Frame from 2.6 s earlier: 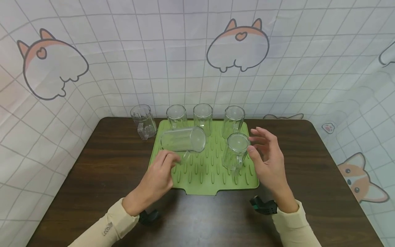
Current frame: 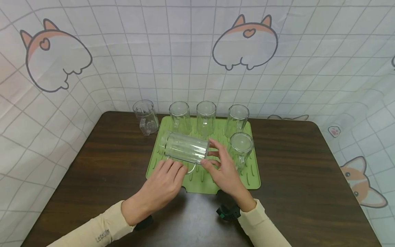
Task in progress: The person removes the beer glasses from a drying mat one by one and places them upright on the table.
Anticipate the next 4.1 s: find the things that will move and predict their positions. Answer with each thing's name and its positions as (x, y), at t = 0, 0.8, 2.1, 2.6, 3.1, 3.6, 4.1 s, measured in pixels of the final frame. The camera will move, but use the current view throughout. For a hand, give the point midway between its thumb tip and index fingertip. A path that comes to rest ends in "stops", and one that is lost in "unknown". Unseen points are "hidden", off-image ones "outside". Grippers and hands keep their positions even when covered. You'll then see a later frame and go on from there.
clear glass beer mug: (185, 148) (187, 148) (193, 141) (195, 141) (195, 140) (194, 141) (191, 143)
left hand: (184, 168) (185, 170) (174, 156) stops
right hand: (204, 148) (204, 151) (213, 148) (214, 148) (214, 148) (213, 148) (211, 149)

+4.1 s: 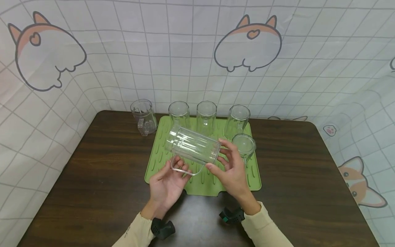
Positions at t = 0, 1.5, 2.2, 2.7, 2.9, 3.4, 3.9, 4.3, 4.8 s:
clear glass beer mug: (193, 145) (189, 142) (170, 134) (154, 127) (147, 125) (130, 117) (117, 115) (110, 114) (107, 114)
left hand: (173, 159) (168, 159) (150, 152) (134, 146) (129, 143) (115, 136) (106, 131) (102, 129) (101, 128)
right hand: (213, 152) (221, 141) (252, 135) (253, 146) (252, 152) (250, 163) (247, 169) (245, 171) unknown

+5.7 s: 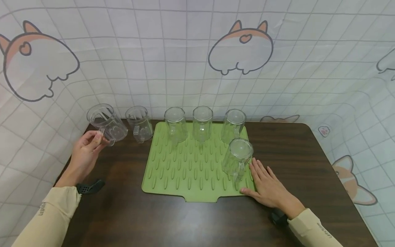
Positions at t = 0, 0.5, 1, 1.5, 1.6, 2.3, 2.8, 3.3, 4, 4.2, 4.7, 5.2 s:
clear glass beer mug: (108, 123) (115, 125) (116, 125) stops
left hand: (106, 135) (114, 134) (116, 135) (119, 133) (119, 133) (118, 133) (109, 130) (114, 127) (129, 128) (136, 130) (155, 135) (172, 141)

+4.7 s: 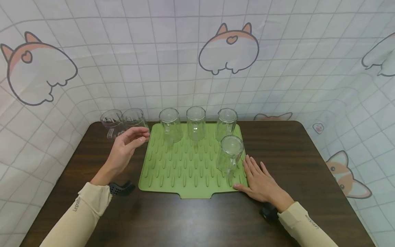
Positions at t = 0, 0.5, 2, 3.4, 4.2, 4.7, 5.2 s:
clear glass beer mug: (230, 154) (230, 154) (230, 154) (230, 154) (227, 153) (221, 151) (212, 151)
left hand: (149, 134) (165, 139) (212, 163) (230, 170) (222, 168) (215, 168) (206, 167)

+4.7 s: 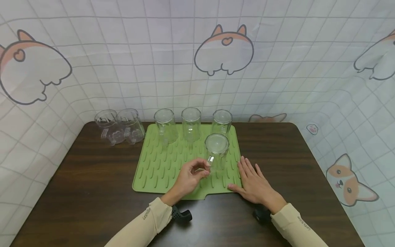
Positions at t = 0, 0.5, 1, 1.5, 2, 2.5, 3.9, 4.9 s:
clear glass beer mug: (216, 152) (207, 151) (199, 151) (193, 148) (188, 150) stops
left hand: (209, 168) (200, 167) (191, 168) (184, 167) (179, 168) (175, 169) (188, 170) (189, 173)
right hand: (231, 171) (231, 169) (229, 158) (226, 149) (222, 145) (215, 143) (204, 151) (204, 152)

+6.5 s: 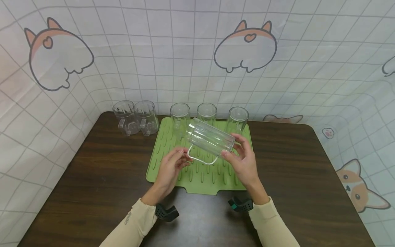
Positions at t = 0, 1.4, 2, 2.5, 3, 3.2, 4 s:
clear glass beer mug: (210, 138) (202, 143) (201, 142) (193, 139) (185, 133) (180, 132) (150, 118)
left hand: (187, 150) (183, 153) (182, 152) (175, 148) (166, 145) (162, 143) (133, 135)
right hand: (226, 143) (218, 147) (216, 146) (221, 141) (231, 136) (237, 134) (262, 138)

